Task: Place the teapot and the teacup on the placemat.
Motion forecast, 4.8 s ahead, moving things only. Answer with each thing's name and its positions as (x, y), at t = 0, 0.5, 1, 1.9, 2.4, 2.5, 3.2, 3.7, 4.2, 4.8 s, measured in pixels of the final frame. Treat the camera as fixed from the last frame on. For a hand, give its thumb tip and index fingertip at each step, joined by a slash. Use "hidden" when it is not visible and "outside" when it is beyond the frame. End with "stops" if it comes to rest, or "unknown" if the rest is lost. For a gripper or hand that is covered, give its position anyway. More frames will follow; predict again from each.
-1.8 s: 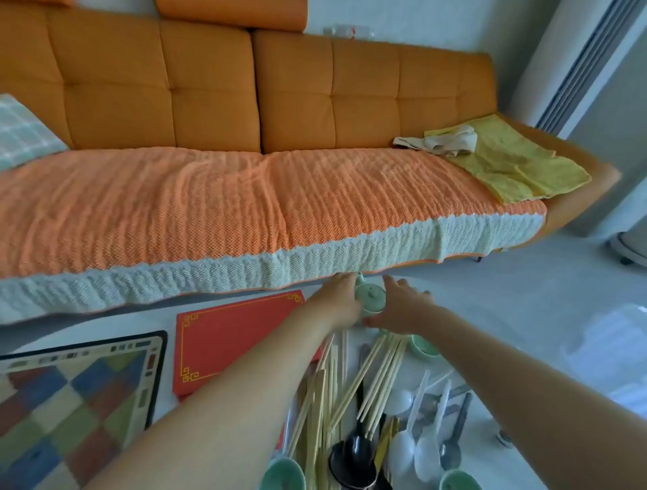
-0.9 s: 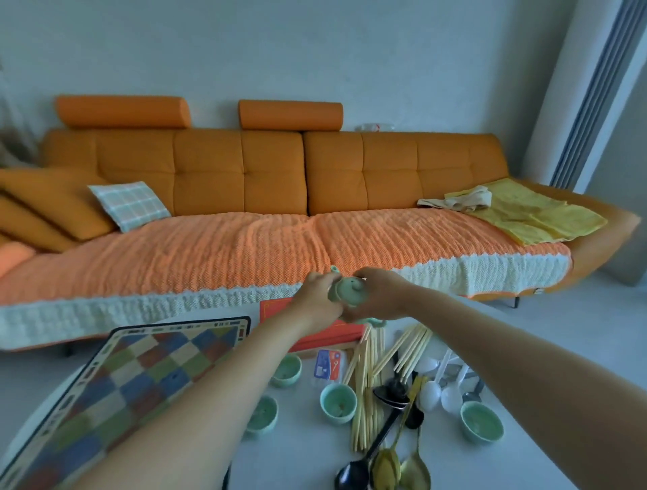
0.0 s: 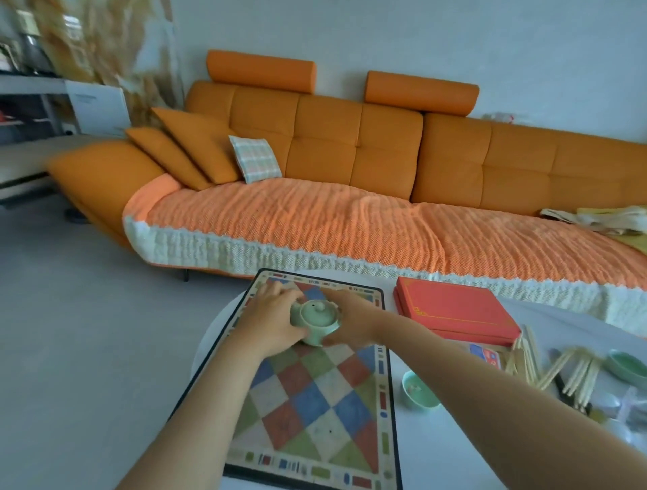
green ceramic teapot: (317, 319) (309, 304) (298, 289) (290, 286) stops
small green ceramic pitcher: hidden hidden hidden hidden outside outside outside (453, 325) (350, 314) (338, 297)
green teacup: (627, 368) (627, 368) (627, 368) (627, 368) (643, 366) (637, 366) (609, 334) (395, 342) (320, 350) (302, 323)
left hand: (312, 324)/(305, 293) (313, 318)/(299, 282) (308, 296)/(283, 264) outside outside/(646, 344) outside/(641, 349) outside/(611, 313) (421, 360)/(403, 323) (335, 364)/(331, 323) (316, 332)/(295, 308)
right hand: (319, 343)/(321, 287) (313, 322)/(311, 289) (306, 302)/(308, 262) outside outside outside outside (457, 352)/(453, 292) (351, 336)/(352, 292) (334, 311)/(336, 273)

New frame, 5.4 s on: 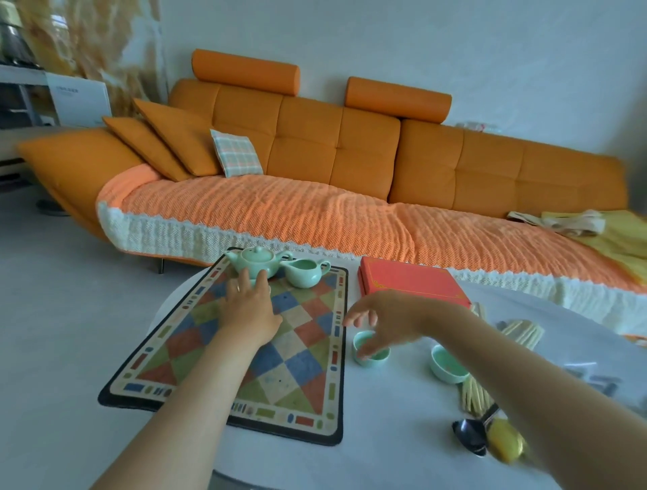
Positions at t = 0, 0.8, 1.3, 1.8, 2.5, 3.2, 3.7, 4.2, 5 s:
green teacup: (251, 289) (234, 286) (226, 283) stops
green teacup: (370, 348) (272, 294) (262, 291) stops
green teacup: (388, 320) (388, 320) (388, 320) (388, 320) (391, 319) (257, 322) (215, 310) (221, 306) (217, 312)
green teacup: (448, 365) (448, 365) (448, 365) (448, 365) (439, 354) (308, 332) (267, 318) (262, 316) (254, 312)
left hand: (283, 309)/(263, 266) (245, 286)/(231, 267) (233, 290)/(220, 259) (351, 307)/(359, 285) (405, 329)/(398, 322) (276, 333)/(269, 310) (228, 315)/(219, 307) (241, 300)/(221, 273) (587, 403)/(570, 372)
right hand: (356, 354)/(342, 323) (257, 299)/(270, 273) (255, 303)/(275, 264) (388, 319)/(379, 309) (442, 367)/(426, 337) (298, 342)/(295, 304) (254, 330)/(269, 287) (263, 332)/(279, 286) (573, 399)/(562, 367)

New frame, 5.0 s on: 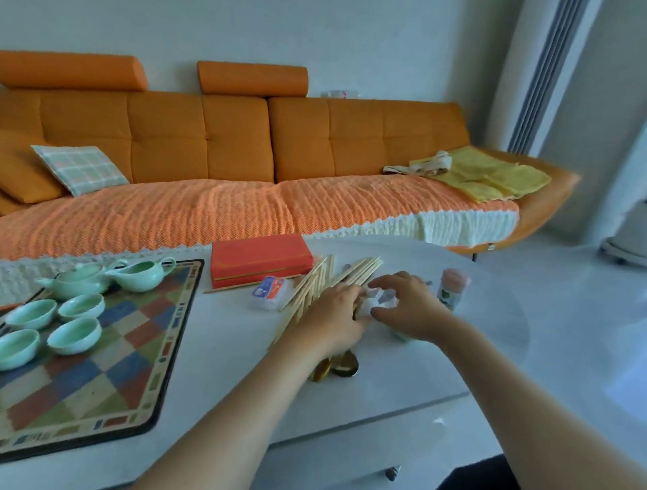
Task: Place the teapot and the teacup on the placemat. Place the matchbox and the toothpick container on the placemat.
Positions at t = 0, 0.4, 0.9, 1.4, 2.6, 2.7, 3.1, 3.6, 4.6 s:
green teacup: (403, 334) (405, 314) (316, 288) (173, 307) (135, 309) (132, 321) (55, 378) (34, 373) (14, 386)
small clear box with blue and red label: (271, 291) (271, 291) (271, 291) (271, 291) (271, 291) (271, 291) (271, 291) (271, 291) (249, 287)
left hand: (374, 310)/(368, 289) (396, 314)/(399, 299) (313, 291)/(313, 269) (133, 308)/(131, 281) (78, 332)/(67, 301) (67, 331)/(65, 305) (27, 396)/(43, 353) (14, 377)/outside (247, 290)/(247, 272)
right hand: (372, 311)/(367, 287) (396, 333)/(395, 286) (304, 306)/(310, 271) (161, 326)/(174, 290) (104, 320)/(137, 291) (103, 339)/(130, 310) (15, 411)/(44, 367) (14, 405)/(40, 354) (245, 309)/(254, 277)

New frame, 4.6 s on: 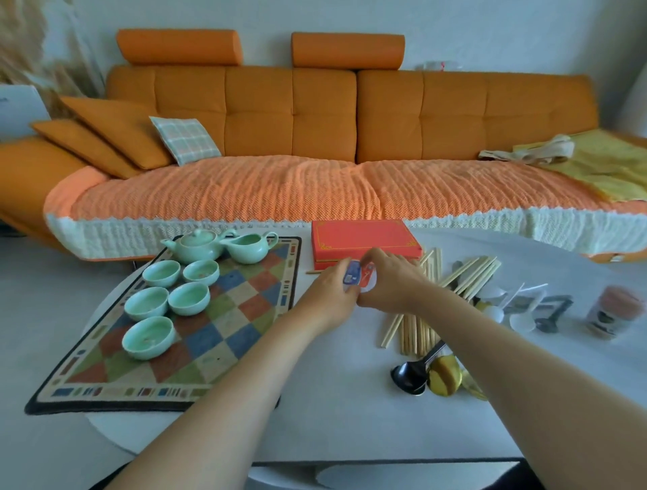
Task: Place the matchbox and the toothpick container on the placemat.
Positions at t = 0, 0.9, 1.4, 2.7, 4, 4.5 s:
small clear box with blue and red label: (359, 275) (240, 281) (241, 272) stops
toothpick container with pink lid: (614, 311) hidden hidden (573, 294) (215, 288) (235, 293)
left hand: (359, 278)/(357, 258) (226, 287)/(229, 267) (242, 269)/(246, 257) (587, 309)/(594, 280) (220, 288)/(222, 270) (230, 272)/(228, 245)
right hand: (354, 298)/(362, 264) (230, 297)/(245, 268) (253, 290)/(255, 260) (591, 292)/(590, 249) (217, 306)/(215, 285) (230, 308)/(238, 279)

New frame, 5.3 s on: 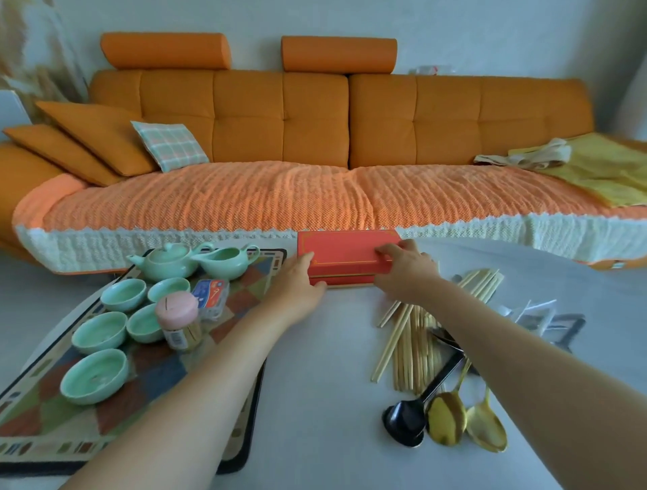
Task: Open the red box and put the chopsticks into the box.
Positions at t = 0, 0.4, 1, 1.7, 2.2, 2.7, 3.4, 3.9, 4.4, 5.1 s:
red box lid with gold trim: (350, 251) (340, 262) (343, 261) (349, 261) (363, 247) (556, 285) (599, 287) (583, 278) stops
left hand: (325, 278)/(312, 248) (316, 286)/(300, 262) (311, 288)/(308, 270) (315, 291)/(316, 256) (314, 266)/(311, 234) (479, 298)/(475, 256) (557, 294)/(549, 262) (526, 291)/(514, 278) (500, 295)/(493, 291) (449, 324)/(428, 300)
right hand: (378, 275)/(376, 248) (352, 282)/(359, 246) (311, 299)/(295, 242) (312, 301)/(297, 246) (351, 253)/(333, 242) (532, 298)/(492, 241) (570, 286)/(550, 260) (547, 275)/(534, 257) (552, 290)/(504, 277) (455, 303)/(430, 283)

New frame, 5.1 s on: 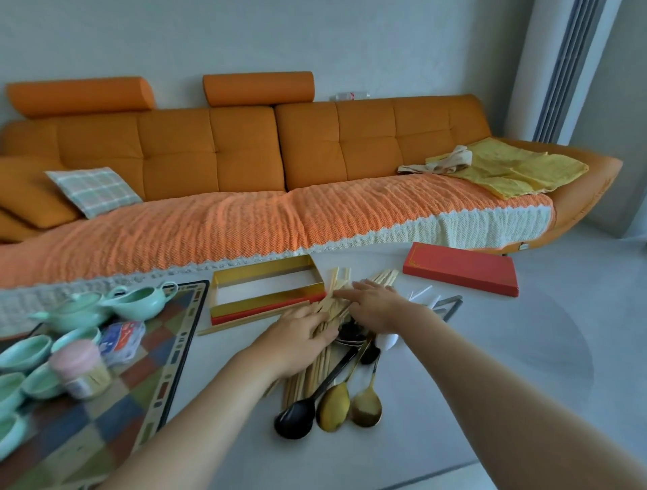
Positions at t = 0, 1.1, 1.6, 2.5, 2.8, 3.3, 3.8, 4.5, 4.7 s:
pair of wooden chopsticks: (255, 317) (254, 329) (248, 280) hidden hidden hidden hidden hidden hidden
pair of wooden chopsticks: (273, 333) (273, 333) (273, 333) (273, 333) (273, 333) (274, 333) (246, 278) (220, 296) (212, 301)
left hand: (339, 324)/(329, 306) (227, 329)/(243, 327) (220, 279)/(234, 274) (261, 293)/(263, 287) (287, 335)/(282, 331) (270, 335)/(275, 332) (222, 285)/(228, 274) (251, 304)/(252, 279) (268, 317)/(261, 313)
right hand: (352, 305)/(334, 291) (274, 316)/(268, 321) (278, 273)/(268, 278) (293, 272)/(277, 279) (317, 303)/(294, 312) (296, 315)/(293, 316) (301, 268)/(284, 271) (292, 280)/(275, 282) (286, 295)/(269, 304)

